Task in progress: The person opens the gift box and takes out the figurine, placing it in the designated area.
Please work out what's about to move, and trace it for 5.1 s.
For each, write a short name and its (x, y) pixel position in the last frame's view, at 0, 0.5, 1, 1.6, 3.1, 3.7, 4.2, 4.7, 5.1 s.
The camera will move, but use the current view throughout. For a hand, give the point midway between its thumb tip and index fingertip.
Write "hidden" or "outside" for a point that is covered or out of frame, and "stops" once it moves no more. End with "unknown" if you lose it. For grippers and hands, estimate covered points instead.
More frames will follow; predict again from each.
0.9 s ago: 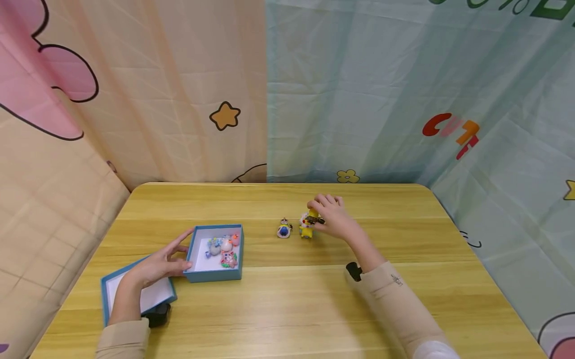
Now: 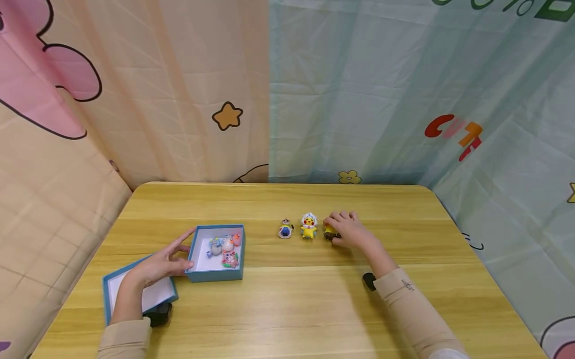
right hand: (327, 233) (326, 233) (326, 233) (303, 218) (219, 258) (219, 260) (219, 260) (217, 259) (217, 253)

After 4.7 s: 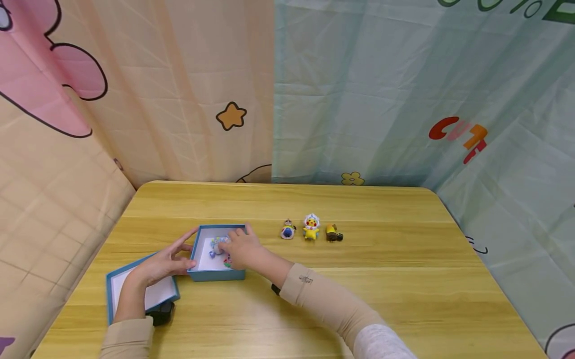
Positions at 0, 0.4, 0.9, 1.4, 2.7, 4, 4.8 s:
right hand: (219, 259) (219, 252) (223, 246) (222, 248) (220, 246) (223, 240) (264, 223)

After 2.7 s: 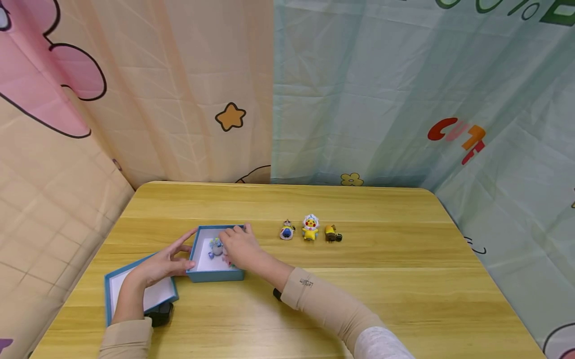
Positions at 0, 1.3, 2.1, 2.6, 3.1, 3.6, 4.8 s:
pale pink round figurine: hidden hidden (261, 227) (299, 221) (332, 223) (351, 231) (353, 235)
right hand: (219, 247) (223, 241) (263, 224) (301, 220) (332, 223) (352, 231) (351, 237)

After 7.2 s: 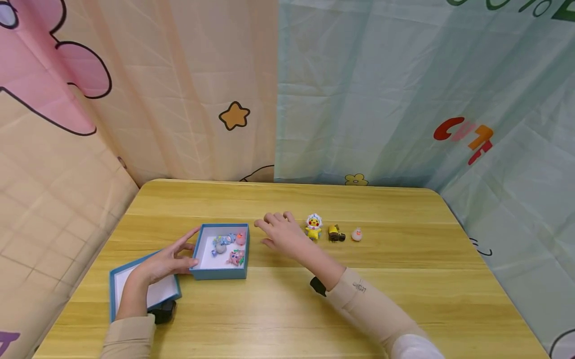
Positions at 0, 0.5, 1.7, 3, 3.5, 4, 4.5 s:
right hand: (256, 235) (228, 244) (218, 258) (222, 258) (222, 258) (221, 254) (223, 252)

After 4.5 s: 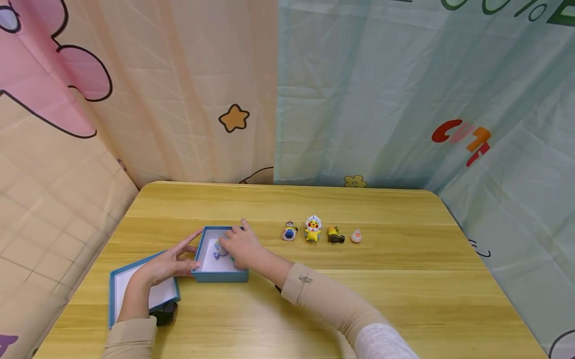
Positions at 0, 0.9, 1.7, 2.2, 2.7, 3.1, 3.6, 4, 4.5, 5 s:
pink and green figurine: hidden hidden (227, 254) (239, 240) (271, 229) (300, 225) (336, 220) (365, 220) (373, 234) (372, 238)
right hand: (223, 254) (230, 257) (221, 252) (234, 240) (269, 230) (298, 225) (333, 221) (360, 224) (373, 237) (371, 239)

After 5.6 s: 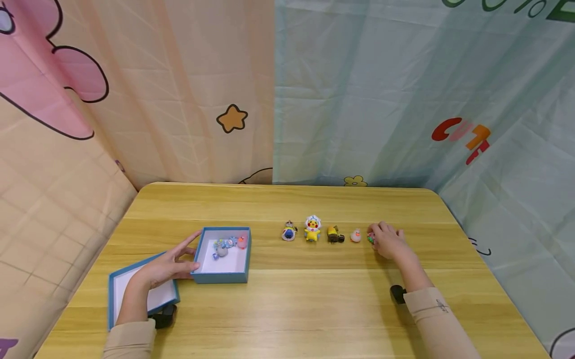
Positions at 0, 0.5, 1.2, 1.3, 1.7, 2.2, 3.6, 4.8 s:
right hand: (369, 239) (367, 232) (307, 220) (298, 220) (258, 227) (223, 240) (213, 251) (210, 253)

